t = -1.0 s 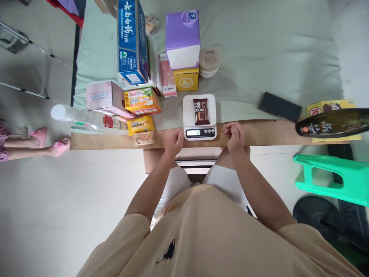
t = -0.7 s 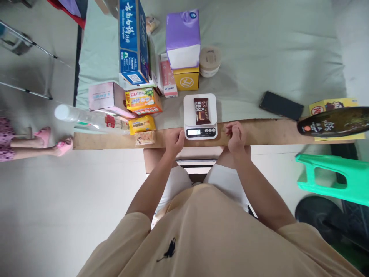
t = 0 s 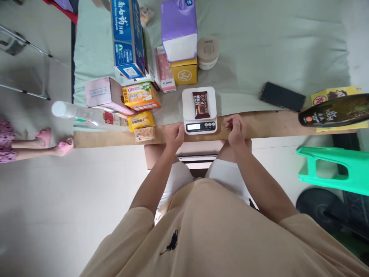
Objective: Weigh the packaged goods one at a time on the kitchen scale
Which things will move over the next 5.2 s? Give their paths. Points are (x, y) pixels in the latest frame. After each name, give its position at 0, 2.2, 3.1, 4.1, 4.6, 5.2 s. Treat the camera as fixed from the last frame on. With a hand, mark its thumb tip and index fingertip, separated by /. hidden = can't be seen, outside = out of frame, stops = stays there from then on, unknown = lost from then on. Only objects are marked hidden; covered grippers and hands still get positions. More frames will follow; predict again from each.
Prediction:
brown cocoa packet: (201, 105) (290, 121) (292, 126) stops
clear-wrapped golden pastry: (145, 134) (145, 134) (145, 134) (194, 111) (199, 101) (199, 101)
left hand: (184, 123)/(178, 135) (316, 136)/(310, 127) unknown
right hand: (235, 116)/(226, 124) (318, 126)/(304, 125) (188, 147)/(185, 141) (192, 120)/(193, 109) (210, 108)/(209, 103) (241, 138)/(232, 140)

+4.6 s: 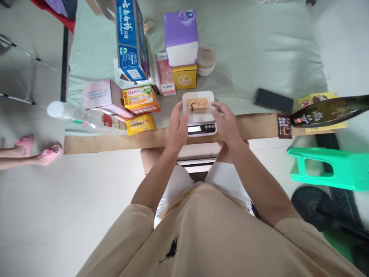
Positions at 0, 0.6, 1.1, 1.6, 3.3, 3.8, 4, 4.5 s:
clear-wrapped golden pastry: (198, 104) (198, 104) (198, 104) (197, 103) (290, 115) (288, 124) stops
left hand: (185, 112)/(184, 108) (176, 141)/(166, 156) (175, 145)/(174, 157) (171, 145)/(172, 142) (312, 124)/(299, 114) (210, 148)/(206, 130) (158, 154)/(154, 137) (140, 139)/(132, 133)
right hand: (211, 110)/(210, 107) (242, 138)/(232, 142) (237, 139)/(230, 143) (194, 112)/(195, 100) (304, 124)/(294, 117) (255, 147)/(247, 141) (195, 161)/(190, 155) (146, 132)/(144, 122)

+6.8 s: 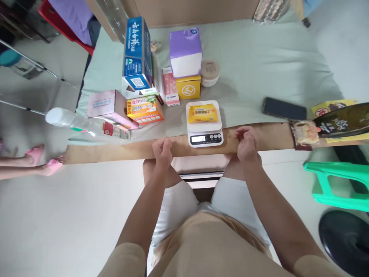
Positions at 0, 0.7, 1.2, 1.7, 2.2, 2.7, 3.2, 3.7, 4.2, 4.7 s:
yellow snack packet: (203, 114) (203, 114) (203, 114) (203, 114) (202, 114) (212, 114) (279, 133) (283, 129) (285, 133) (285, 133)
left hand: (168, 137)/(165, 152) (167, 136)/(164, 150) (166, 138)/(164, 150) (161, 139)/(165, 149) (197, 114)/(197, 112) (210, 119)/(208, 110) (287, 124)/(283, 123) (284, 130)/(274, 138) (250, 135)/(248, 140) (189, 87)/(195, 102)
right hand: (243, 132)/(235, 134) (242, 130)/(235, 136) (240, 130)/(234, 137) (239, 131)/(234, 137) (208, 123)/(208, 108) (214, 124)/(216, 110) (272, 144)/(281, 134) (276, 152)/(281, 144) (263, 154)/(264, 146) (218, 144)/(217, 135)

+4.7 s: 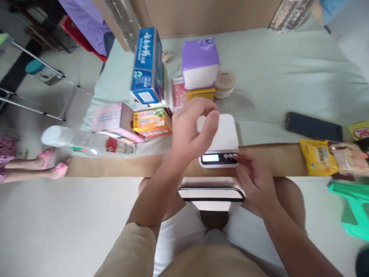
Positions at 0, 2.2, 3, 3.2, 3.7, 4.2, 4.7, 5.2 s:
blue toothpaste box: (148, 66) (148, 66) (148, 66) (148, 66) (148, 66) (222, 124) (240, 133) (264, 136)
left hand: (212, 109)/(215, 122) (213, 151)/(210, 149) (202, 145)/(192, 150) (204, 143)/(193, 149) (207, 131)/(210, 133) (231, 152)/(225, 128) (243, 173)/(252, 141) (281, 171)/(274, 140)
right hand: (236, 166)/(235, 155) (254, 166)/(243, 152) (266, 154)/(257, 162) (267, 154)/(257, 162) (263, 153)/(253, 159) (222, 154)/(228, 136) (227, 170)/(239, 150) (263, 171)/(266, 156)

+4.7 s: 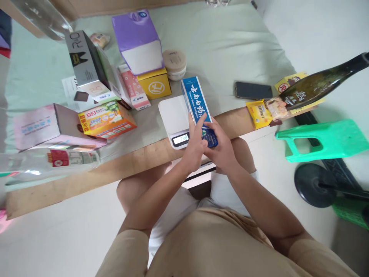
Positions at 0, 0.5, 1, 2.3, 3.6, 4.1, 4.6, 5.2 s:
blue toothpaste box: (199, 110) (218, 108) (235, 79) (275, 63) (275, 69) stops
orange soap pack: (106, 121) (106, 121) (106, 121) hidden (109, 122) (117, 129) (125, 135) (173, 104)
left hand: (203, 141)/(207, 113) (233, 131)/(224, 108) (239, 97)/(227, 84) (272, 59)/(271, 58) (93, 141)/(85, 132) unknown
right hand: (194, 145)/(200, 125) (221, 136)/(223, 124) (231, 111)/(239, 96) unknown

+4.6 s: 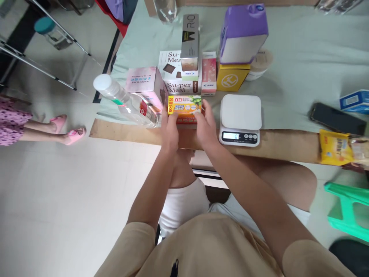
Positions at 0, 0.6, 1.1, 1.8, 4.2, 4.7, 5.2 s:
orange soap pack: (184, 109) (248, 97) (250, 99) (250, 99) hidden outside outside
left hand: (175, 109)/(173, 102) (238, 96)/(248, 91) unknown

